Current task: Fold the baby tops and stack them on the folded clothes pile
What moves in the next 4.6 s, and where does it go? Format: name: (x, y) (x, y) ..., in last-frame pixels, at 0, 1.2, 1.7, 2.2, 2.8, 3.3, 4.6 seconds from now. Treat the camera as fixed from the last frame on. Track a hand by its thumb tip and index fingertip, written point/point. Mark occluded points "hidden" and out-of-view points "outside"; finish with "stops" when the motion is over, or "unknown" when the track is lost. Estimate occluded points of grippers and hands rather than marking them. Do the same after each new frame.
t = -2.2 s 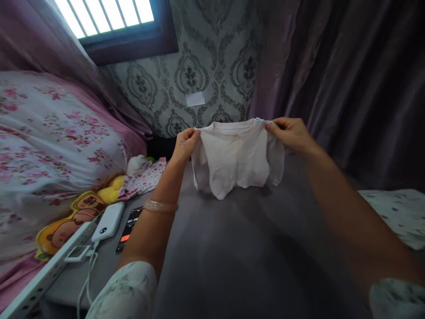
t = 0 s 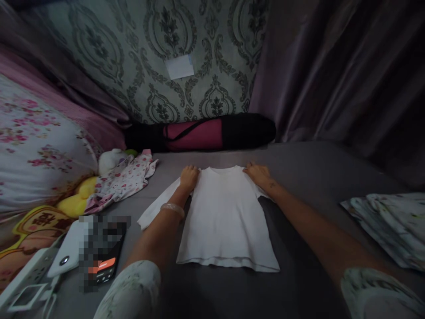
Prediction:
left hand: (198, 170)/(197, 170) (218, 183)/(211, 175) (252, 185)/(257, 179) (261, 187)/(258, 178) (259, 192)/(258, 177) (264, 189)/(257, 178) (151, 210)/(148, 211)
right hand: (245, 169)/(246, 170) (279, 208)/(281, 201) (309, 205)/(304, 197) (324, 193)/(319, 191) (256, 183)/(258, 174) (279, 192)/(286, 184) (195, 184)/(190, 176)

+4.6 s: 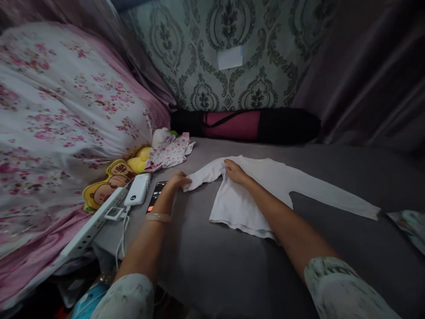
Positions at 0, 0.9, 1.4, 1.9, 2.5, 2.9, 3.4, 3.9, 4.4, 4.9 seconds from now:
left hand: (190, 180)/(187, 180) (198, 163)/(199, 160) (216, 168)/(214, 163) (201, 169)/(198, 163) (202, 169)/(198, 164) (201, 169)/(199, 164) (218, 202)/(214, 203) (221, 223)/(219, 206) (220, 211)/(220, 208) (219, 208)/(221, 205)
right hand: (228, 167)/(223, 160) (218, 170)/(221, 163) (220, 170)/(221, 162) (220, 168)/(223, 161) (276, 172)/(281, 165) (292, 181)/(290, 172) (291, 228)/(289, 216) (291, 246)/(288, 222) (295, 242)/(286, 236) (297, 238)/(288, 238)

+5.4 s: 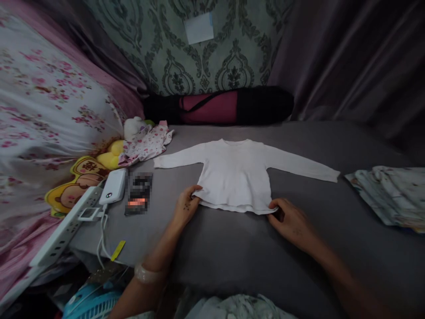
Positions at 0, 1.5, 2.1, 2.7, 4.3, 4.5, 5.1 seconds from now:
left hand: (198, 197)/(203, 189) (190, 202)/(193, 201) (187, 195)/(188, 199) (187, 197)/(187, 198) (259, 170)/(261, 165) (264, 173)/(263, 164) (269, 160)/(267, 150)
right hand: (272, 214)/(270, 210) (239, 165)/(243, 156) (226, 213)/(215, 217) (206, 183)/(207, 169) (323, 145)/(328, 144) (328, 143)/(333, 143) (339, 141)/(342, 139)

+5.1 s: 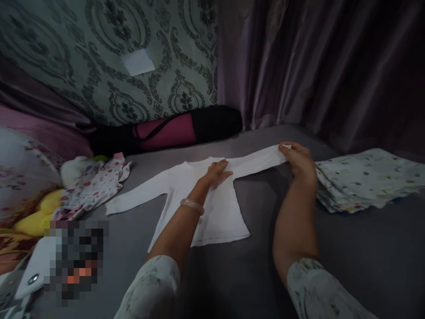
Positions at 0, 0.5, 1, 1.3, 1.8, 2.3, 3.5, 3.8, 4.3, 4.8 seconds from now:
left hand: (232, 174)/(229, 163) (235, 179)/(230, 162) (229, 174)/(224, 157) (198, 163)/(199, 165) (193, 165)/(191, 170) (188, 176)/(186, 167) (176, 185)/(179, 177) (183, 185)/(185, 176) (200, 168)/(199, 164) (193, 174)/(188, 168)
right hand: (279, 148)/(280, 145) (249, 140)/(250, 138) (234, 142)/(234, 140) (220, 146)/(220, 145) (234, 139)/(224, 146) (225, 156)/(222, 155) (205, 169)/(212, 161) (204, 171)/(211, 162) (194, 188)/(193, 171) (208, 175)/(211, 164)

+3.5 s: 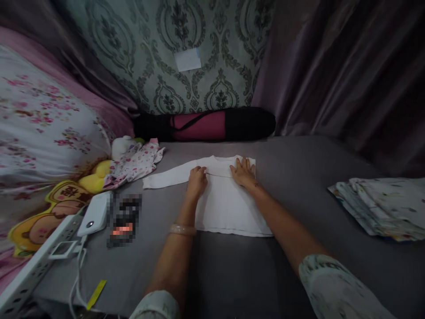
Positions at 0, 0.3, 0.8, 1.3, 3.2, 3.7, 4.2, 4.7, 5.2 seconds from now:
left hand: (204, 175)/(207, 168) (210, 177)/(213, 169) (229, 164)/(227, 160) (220, 169)/(215, 162) unknown
right hand: (232, 166)/(239, 159) (231, 168)/(238, 161) (220, 182)/(220, 166) (234, 172)/(238, 163) (199, 171)/(198, 171) (191, 178)/(195, 164) (209, 163)/(207, 162) (237, 161)/(229, 163) (242, 165)/(240, 162)

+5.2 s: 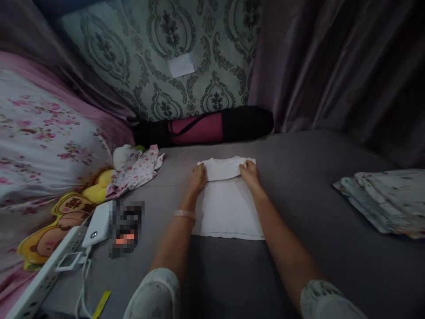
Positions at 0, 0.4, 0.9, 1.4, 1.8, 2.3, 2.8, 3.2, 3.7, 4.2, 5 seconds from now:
left hand: (204, 171)/(204, 164) (208, 171)/(205, 166) (220, 164)/(220, 161) (219, 171)/(214, 165) (212, 171)/(202, 165) (212, 168)/(208, 163) (219, 168)/(216, 161) (213, 177)/(210, 168) (220, 180)/(219, 171) (222, 191)/(219, 179) (221, 232)/(222, 212)
right hand: (241, 166)/(239, 163) (245, 169)/(245, 163) (218, 179)/(216, 165) (225, 175)/(229, 167) (238, 172)/(244, 164) (239, 168)/(243, 161) (232, 167)/(232, 160) (236, 174)/(235, 165) (230, 180)/(228, 170) (229, 191)/(227, 179) (232, 246)/(220, 227)

